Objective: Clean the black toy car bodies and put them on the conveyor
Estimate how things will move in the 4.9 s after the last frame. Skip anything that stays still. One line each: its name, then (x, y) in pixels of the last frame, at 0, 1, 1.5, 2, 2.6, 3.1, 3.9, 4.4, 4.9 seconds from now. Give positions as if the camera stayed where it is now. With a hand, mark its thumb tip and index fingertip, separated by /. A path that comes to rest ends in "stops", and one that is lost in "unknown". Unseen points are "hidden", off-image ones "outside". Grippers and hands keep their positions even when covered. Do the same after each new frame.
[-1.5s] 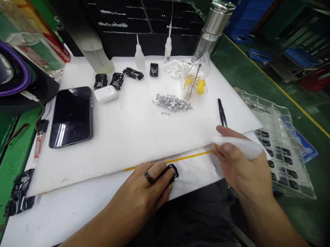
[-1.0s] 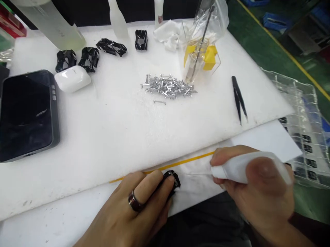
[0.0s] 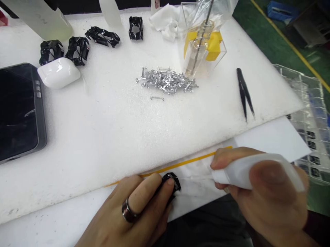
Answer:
white glue bottle with long nozzle: (253, 172) (259, 173) (258, 173) (258, 98) (257, 43) (247, 47) (226, 55) stops
thin metal rod: (203, 36) (203, 36) (203, 36) (203, 36) (203, 36) (201, 35) (220, 149) (201, 160) (201, 163)
left hand: (157, 199)/(172, 181) (156, 201)/(172, 180) (156, 204)/(173, 182) (165, 204)/(176, 184) (165, 202)/(178, 189) (165, 203)/(178, 189) (167, 205)/(177, 188) (165, 204)/(176, 185) (163, 206)/(176, 184)
right hand: (264, 160)/(220, 168) (270, 158)/(223, 175) (246, 156)/(221, 176) unknown

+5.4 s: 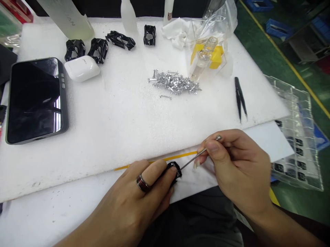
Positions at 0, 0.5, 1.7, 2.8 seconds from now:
thin metal rod: (201, 153) (292, 101) (208, 48) (208, 48)
black toy car body: (173, 171) (173, 173) (169, 176) outside

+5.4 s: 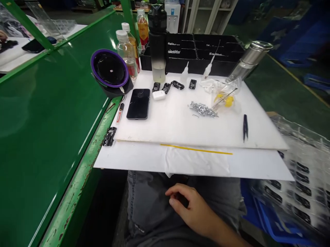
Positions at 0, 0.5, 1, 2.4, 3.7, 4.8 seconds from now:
black toy car body: hidden (195, 164) (198, 152) (191, 152) (188, 150) (188, 150)
small silver trim piece: (195, 115) (195, 115) (195, 115) (197, 117) (209, 146) (200, 146)
right hand: (170, 201)/(165, 199) (199, 157)/(193, 160) (205, 152)/(203, 156) (198, 117)/(196, 117) (213, 140)/(212, 143) (203, 151)/(200, 146)

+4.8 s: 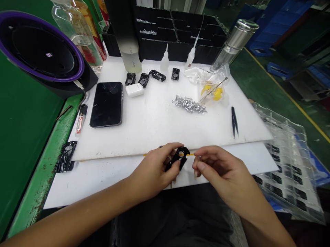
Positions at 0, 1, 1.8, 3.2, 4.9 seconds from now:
small silver trim piece: (192, 154) (179, 147) hidden hidden hidden
left hand: (180, 162)/(186, 149) (181, 160)/(182, 149) (176, 153)/(177, 156) (181, 165)/(183, 152) unknown
right hand: (197, 161)/(192, 154) (185, 149)/(183, 149) (182, 154)/(181, 155) (184, 157)/(186, 155) unknown

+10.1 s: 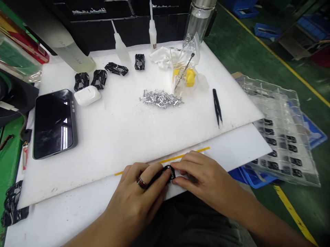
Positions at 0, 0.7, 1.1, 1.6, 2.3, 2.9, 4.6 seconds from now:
black tweezers: (218, 108) (218, 108) (218, 108) (218, 108) (223, 104) (213, 162) (206, 170)
right hand: (175, 179)/(170, 172) (175, 179)/(172, 174) (174, 180)/(172, 174) (185, 174)/(182, 165) (222, 105)/(226, 106) (194, 163)/(193, 158) (197, 167)/(194, 167)

